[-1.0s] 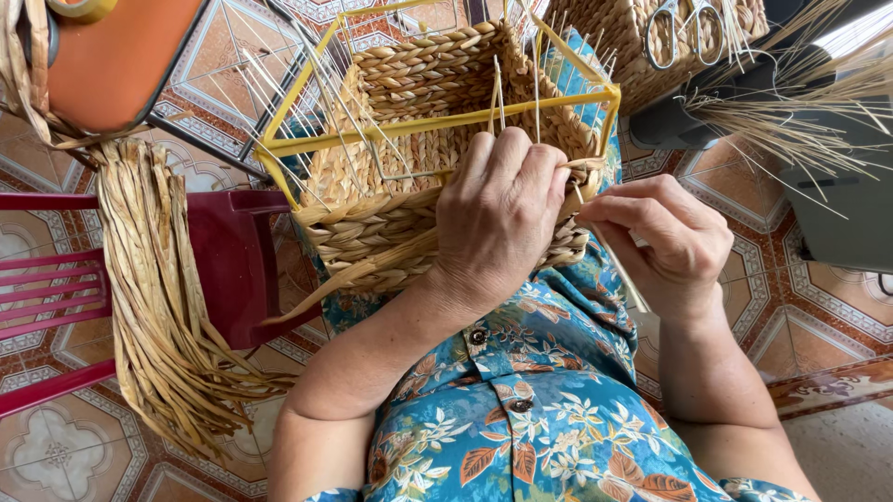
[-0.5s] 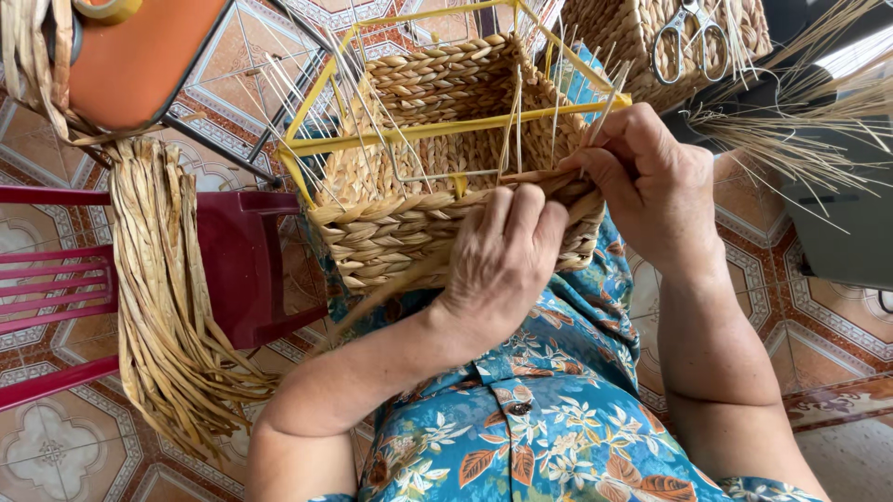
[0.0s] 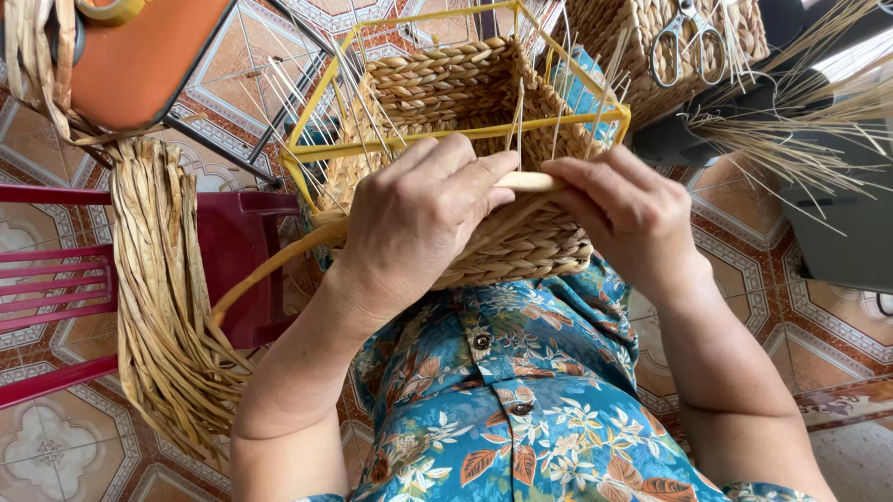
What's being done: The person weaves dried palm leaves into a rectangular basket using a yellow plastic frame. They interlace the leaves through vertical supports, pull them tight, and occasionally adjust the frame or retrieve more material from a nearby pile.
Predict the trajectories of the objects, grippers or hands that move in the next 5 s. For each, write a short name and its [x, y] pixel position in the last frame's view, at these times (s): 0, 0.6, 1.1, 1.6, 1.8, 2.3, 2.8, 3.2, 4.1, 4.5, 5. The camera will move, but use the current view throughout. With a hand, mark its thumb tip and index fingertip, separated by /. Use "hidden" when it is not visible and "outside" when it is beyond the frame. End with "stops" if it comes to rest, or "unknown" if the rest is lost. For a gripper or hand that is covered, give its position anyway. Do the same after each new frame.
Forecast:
dried leaf strand with orange tip: [342, 227] [374, 217] [327, 214] [380, 208] [375, 241] [342, 217] [318, 223] [350, 237] [487, 235] [485, 240] [328, 246]
pale dried leaf strand: [488, 231] [507, 216] [507, 219] [507, 222] [493, 237] [375, 300] [348, 195] [286, 214] [364, 237] [382, 241] hidden
left hand: [511, 201]/[512, 161] [518, 173]/[513, 161] [544, 172]/[551, 154] [505, 203]/[484, 166] [478, 209]/[452, 198] [518, 212]/[520, 176] [515, 236]/[497, 209] [505, 199]/[503, 174] [479, 215]/[462, 171] [476, 238]/[449, 210] [447, 230]/[438, 204]
right hand: [551, 188]/[555, 158] [554, 187]/[560, 161] [579, 161]/[579, 145] [550, 168]/[543, 151] [556, 152]/[568, 152] [594, 153]/[598, 141] [530, 181]/[532, 161] [538, 171]/[545, 157] [529, 184]/[526, 171] [531, 165]/[543, 164] [505, 200]/[504, 183]

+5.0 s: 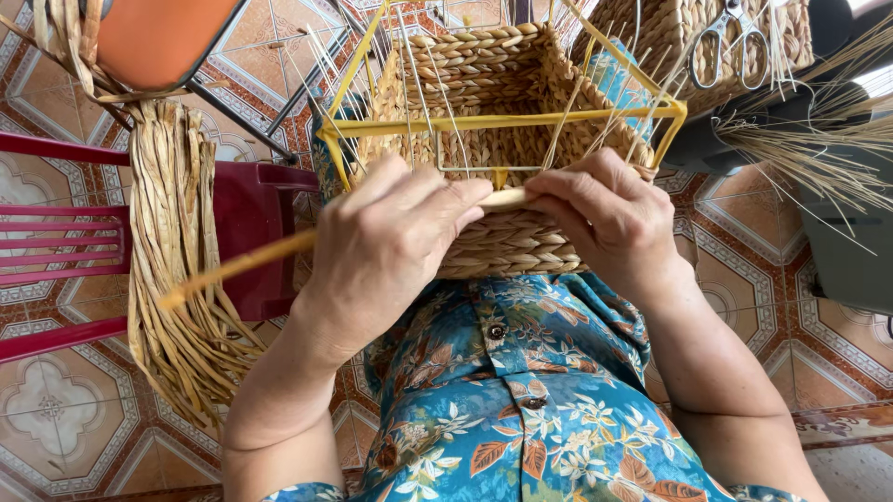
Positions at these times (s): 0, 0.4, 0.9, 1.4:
dried leaf strand with orange tip: [356, 226] [331, 144] [289, 184] [388, 233]
left hand: [481, 220]/[474, 193] [552, 172]/[541, 150] [531, 216]/[529, 193] [469, 220]/[451, 183]
right hand: [540, 195]/[542, 177] [564, 175]/[574, 168] [552, 167]/[551, 159] [556, 163]/[562, 163]

